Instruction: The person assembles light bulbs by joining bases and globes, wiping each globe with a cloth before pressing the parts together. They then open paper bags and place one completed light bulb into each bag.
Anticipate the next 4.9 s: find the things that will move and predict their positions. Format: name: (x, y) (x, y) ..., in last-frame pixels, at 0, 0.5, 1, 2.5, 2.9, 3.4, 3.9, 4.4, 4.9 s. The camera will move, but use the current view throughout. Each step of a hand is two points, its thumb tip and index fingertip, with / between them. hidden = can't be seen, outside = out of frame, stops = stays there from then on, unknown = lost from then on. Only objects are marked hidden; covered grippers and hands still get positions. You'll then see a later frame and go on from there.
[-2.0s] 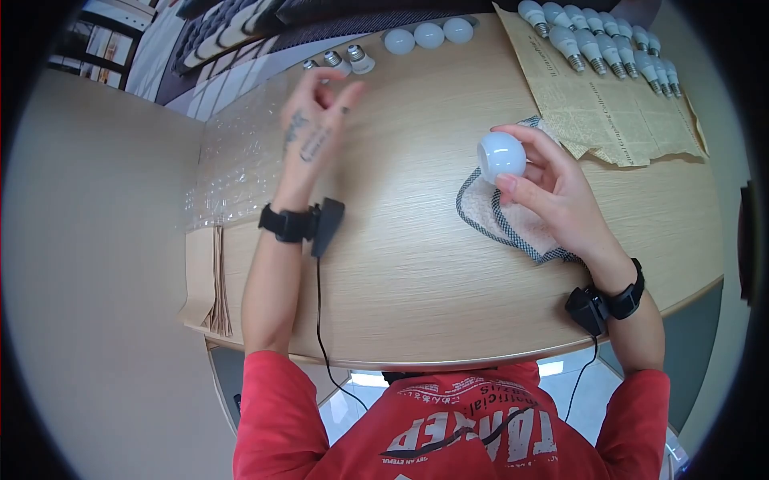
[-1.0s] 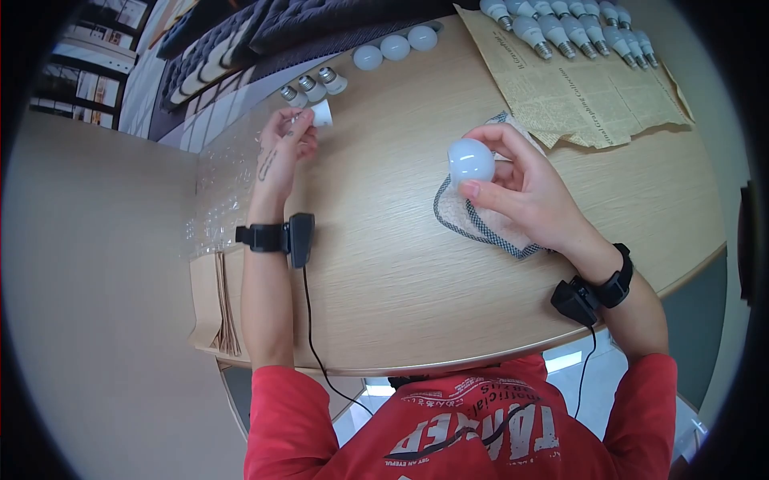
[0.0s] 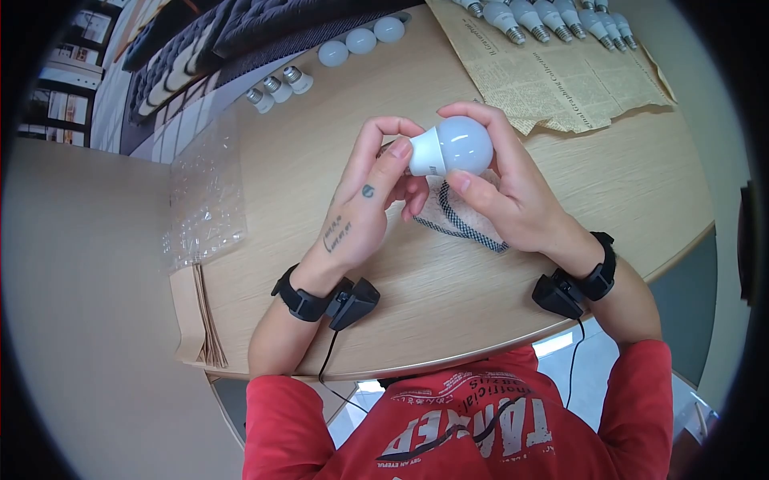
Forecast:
white bulb globe: (464, 145) (482, 158) (476, 143) (465, 21) (461, 23) (455, 28) stops
white bulb base with metal screw: (422, 154) (435, 164) (435, 157) (480, 40) (480, 42) stops
white bulb globe: (388, 30) (388, 30) (388, 30) (388, 30) (388, 30) (388, 30) (388, 29) (388, 29) (383, 101)
left hand: (404, 137)/(419, 136) (427, 147)/(433, 149) (422, 155)/(437, 146) (377, 123)/(388, 119) (376, 122)/(388, 119) unknown
right hand: (451, 184)/(446, 115) (441, 194)/(457, 116) (445, 170)/(466, 95) (471, 31)/(479, 0) (468, 32)/(478, 1) (461, 28)/outside (404, 35)/(376, 10) (395, 41)/(375, 14) (407, 131)/(396, 71)

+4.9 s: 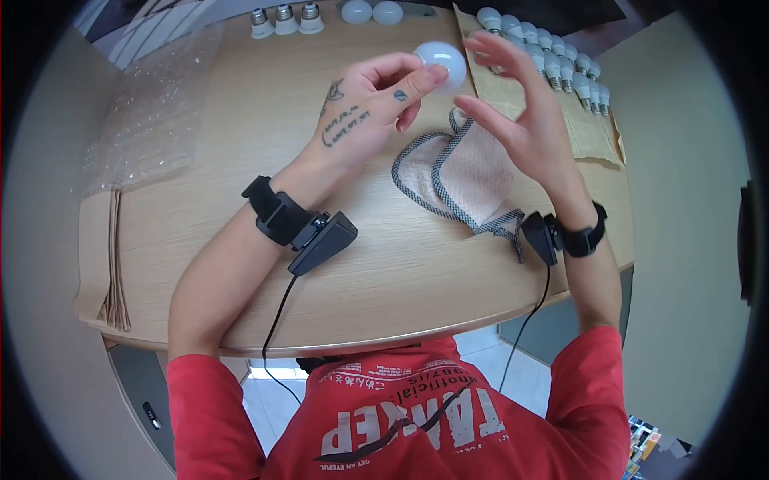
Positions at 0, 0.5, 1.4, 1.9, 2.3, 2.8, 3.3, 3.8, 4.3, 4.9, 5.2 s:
white bulb globe: (440, 66) (431, 66) (461, 105) (465, 120) (468, 131) (463, 114) (471, 129) (452, 102) (466, 122) (508, 125) (506, 118)
pale pink cloth with checkered trim: (465, 176) (454, 168) (452, 141) (442, 212) (438, 203) (437, 199) (451, 195) (463, 201) stops
left hand: (440, 73)/(442, 86) (439, 71)/(435, 85) (462, 125)/(458, 137) (469, 164)/(470, 159) (468, 163)/(467, 151) (460, 156)/(460, 141) (473, 154)/(468, 146) (446, 110)/(447, 116) (424, 59)/(409, 65) (329, 19)/(316, 7) (333, 22)/(314, 12)
right hand: (459, 99)/(474, 50) (468, 190)/(474, 185) (492, 104)/(473, 84) (468, 111)/(446, 122) (483, 95)/(456, 103) (462, 109)/(454, 97) (490, 96)/(466, 118) (476, 133)/(500, 84) (461, 137)/(469, 101) (510, 113)/(495, 100) (503, 108)/(497, 92)

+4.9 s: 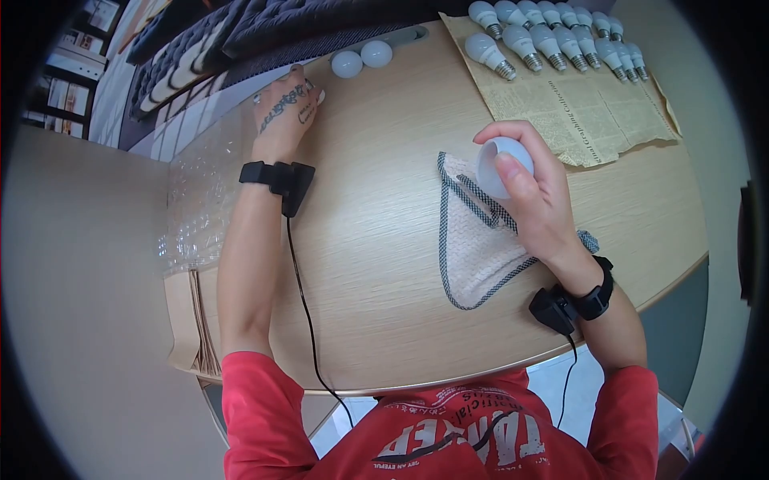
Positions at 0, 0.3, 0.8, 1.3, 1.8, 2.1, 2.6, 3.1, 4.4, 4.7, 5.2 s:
white bulb globe: (505, 167) (499, 161) (499, 159) (493, 178) (494, 188) (489, 194) (481, 199) (461, 181) (648, 81) (650, 84) (651, 87)
white bulb base with metal screw: (317, 95) (316, 103) (401, 137) (439, 173) (449, 188) (449, 194) (443, 199) (434, 223) (656, 98) (658, 101) (659, 107)
left hand: (318, 88)/(302, 80) (319, 95)/(299, 89) (385, 129)/(382, 128) (418, 153)/(423, 160) (435, 164)/(431, 166) (435, 173)/(434, 177) (432, 171)/(433, 184) (420, 193)/(433, 190) (395, 215)/(389, 185) (396, 212)/(390, 185) (396, 219)/(392, 187)
right hand: (494, 162)/(482, 142) (481, 162)/(480, 133) (490, 165)/(479, 127) (471, 207)/(476, 138) (456, 227)/(478, 143) (449, 233)/(467, 154) (451, 235)/(468, 163) (441, 228)/(454, 144) (649, 98)/(657, 87) (653, 96)/(662, 86) (537, 122)/(541, 99)

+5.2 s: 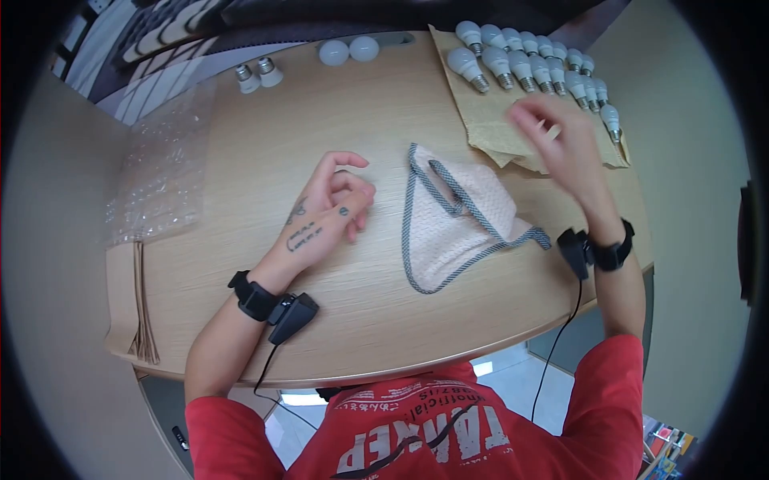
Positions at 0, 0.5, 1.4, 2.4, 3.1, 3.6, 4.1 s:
white bulb globe: (363, 49) (363, 49) (380, 59) hidden (466, 167) hidden hidden
pale pink cloth with checkered trim: (457, 216) (449, 220) (485, 184) (451, 214) (473, 184) (466, 207) (460, 229)
left hand: (368, 195)/(366, 166) (374, 113)/(363, 90) (392, 72)/(386, 42) (443, 208)/(464, 146) (465, 203)/(455, 177) (468, 218)/(471, 205) (465, 214)/(471, 196)
right hand: (511, 122)/(516, 106) (463, 170)/(472, 171) (548, 114)/(521, 111) (451, 169)/(441, 154) (512, 133)/(469, 145) (477, 147)/(449, 157) (481, 149)/(456, 156)

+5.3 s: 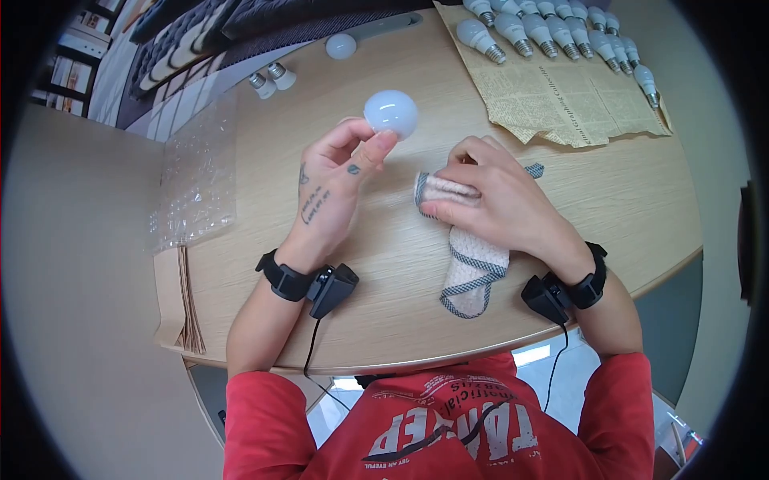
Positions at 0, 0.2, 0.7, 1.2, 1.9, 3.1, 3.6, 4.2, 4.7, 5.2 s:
white bulb globe: (390, 114) (398, 125) (448, 149) (447, 146) (468, 137) (487, 163) (478, 151) (546, 49) (633, 84) (633, 80)
white bulb base with metal screw: (281, 76) (281, 76) (281, 76) (290, 76) (386, 104) (454, 158) (442, 150) (535, 87) (647, 97) (643, 96)
left hand: (388, 140)/(392, 138) (388, 143)/(395, 143) (361, 87)/(354, 94) (290, 70)/(277, 62) (371, 89)/(372, 91) (444, 132)/(448, 144) (430, 124)/(442, 139) (417, 154)/(411, 124) (366, 153)/(362, 137) (369, 156)/(364, 138)
right hand: (432, 202)/(447, 166) (441, 179)/(456, 123) (442, 179)/(443, 118) (450, 168)/(455, 106) (460, 162)/(473, 104) (448, 190)/(473, 124) (446, 187)/(481, 106) (547, 82)/(566, 35) (641, 95)/(649, 87) (637, 94)/(649, 92)

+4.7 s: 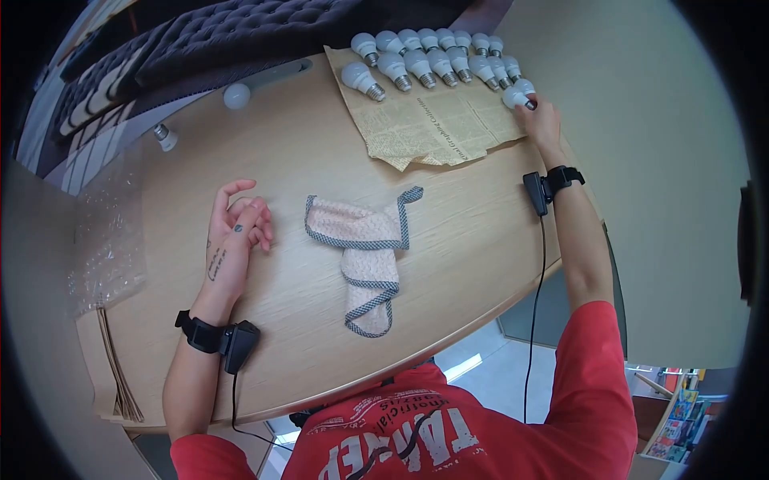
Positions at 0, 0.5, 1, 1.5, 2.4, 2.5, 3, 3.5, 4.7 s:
white bulb globe: (237, 96) (237, 96) (237, 96) (237, 96) (237, 95) (237, 95) (246, 98) (282, 182) hidden
pale pink cloth with checkered trim: (367, 250) (367, 250) (367, 250) (355, 260) (366, 180) (365, 177) (364, 175) (342, 172) (357, 185)
left hand: (259, 198)/(255, 183) (262, 201)/(257, 185) (263, 204)/(260, 187) (262, 209)/(260, 192) (251, 100)/(220, 84) (255, 97)/(221, 81) (258, 97)/(248, 93) (281, 182)/(275, 168) (349, 217)/(347, 202)
right hand: (519, 105)/(529, 97) (516, 105)/(529, 101) (503, 83)/(514, 76) (335, 229)/(343, 215) (414, 111)/(392, 116) (414, 112)/(389, 116) (407, 114)/(371, 121) (399, 131)/(352, 123) (346, 155)/(325, 173)

